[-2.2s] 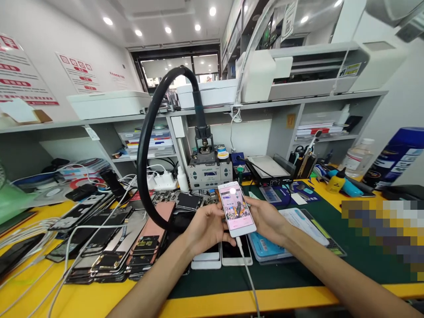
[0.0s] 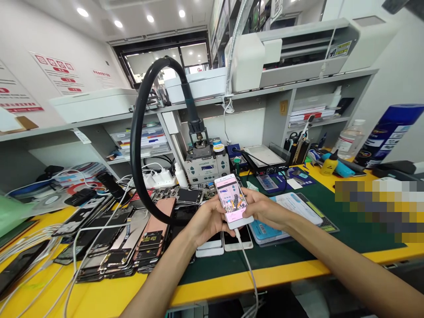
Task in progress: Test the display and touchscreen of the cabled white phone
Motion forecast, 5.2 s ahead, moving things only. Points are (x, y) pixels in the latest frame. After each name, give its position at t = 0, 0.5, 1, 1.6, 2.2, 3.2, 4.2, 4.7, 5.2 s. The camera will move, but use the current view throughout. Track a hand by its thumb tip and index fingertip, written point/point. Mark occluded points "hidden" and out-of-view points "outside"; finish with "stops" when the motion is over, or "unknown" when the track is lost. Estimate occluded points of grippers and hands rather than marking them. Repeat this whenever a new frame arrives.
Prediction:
left hand: (227, 211)/(235, 194) (226, 212)/(234, 195) (227, 212)/(235, 194) (227, 198)/(236, 199) (225, 195)/(237, 196) (227, 197)/(237, 197) (236, 208)/(236, 196) (230, 213)/(231, 193) (229, 214)/(233, 194)
right hand: (243, 216)/(227, 191) (243, 216)/(227, 194) (243, 215)/(228, 194) (239, 191)/(227, 193) (237, 192)/(228, 193) (237, 203)/(229, 194) (241, 204)/(233, 197) (235, 204)/(228, 196) (235, 200)/(229, 193)

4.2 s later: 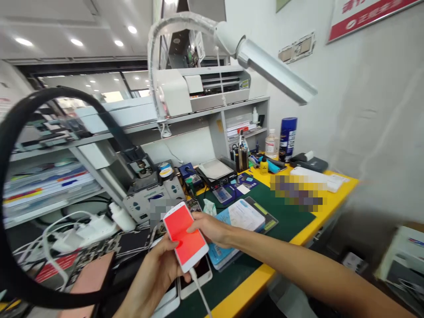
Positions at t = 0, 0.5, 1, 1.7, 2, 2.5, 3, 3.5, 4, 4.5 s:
left hand: (184, 241)/(188, 223) (178, 250)/(183, 222) (176, 252)/(184, 222) (178, 251)/(185, 224) (177, 251)/(185, 224) (178, 249)/(186, 222) (181, 247)/(185, 220) (177, 249)/(186, 226) stops

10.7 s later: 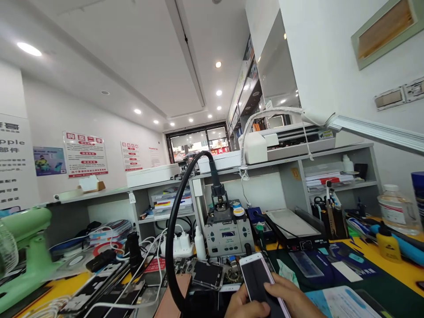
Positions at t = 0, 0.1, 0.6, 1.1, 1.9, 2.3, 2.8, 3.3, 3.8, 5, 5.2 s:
white smartphone: hidden (264, 292) (268, 300) stops

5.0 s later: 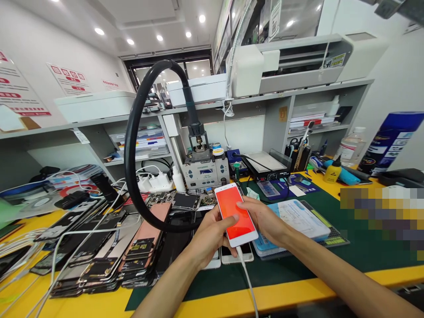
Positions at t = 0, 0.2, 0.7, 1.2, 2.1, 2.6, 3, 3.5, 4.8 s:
left hand: (240, 216)/(239, 206) (237, 219)/(237, 204) (228, 219)/(235, 202) (239, 216)/(237, 204) (237, 217)/(236, 205) (231, 219)/(234, 202) (240, 216)/(236, 204) (234, 218)/(233, 201) (230, 219)/(235, 203)

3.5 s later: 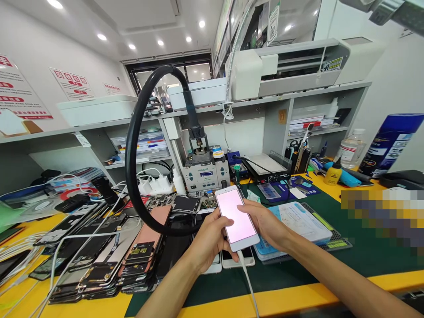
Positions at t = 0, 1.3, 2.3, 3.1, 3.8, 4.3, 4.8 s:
white smartphone: (237, 217) (237, 218) (237, 218) (239, 215) (245, 212) (242, 216) (239, 215)
left hand: (235, 221)/(234, 204) (231, 222)/(236, 206) (230, 224)/(235, 204) (227, 219)/(238, 201) (232, 219)/(244, 199) (227, 224)/(241, 201) (228, 224)/(239, 200)
right hand: (237, 205)/(227, 203) (236, 206)/(227, 204) (237, 206)/(228, 206) (237, 206)/(230, 204) (244, 198)/(235, 202) (242, 195)/(233, 203) (240, 195)/(230, 204)

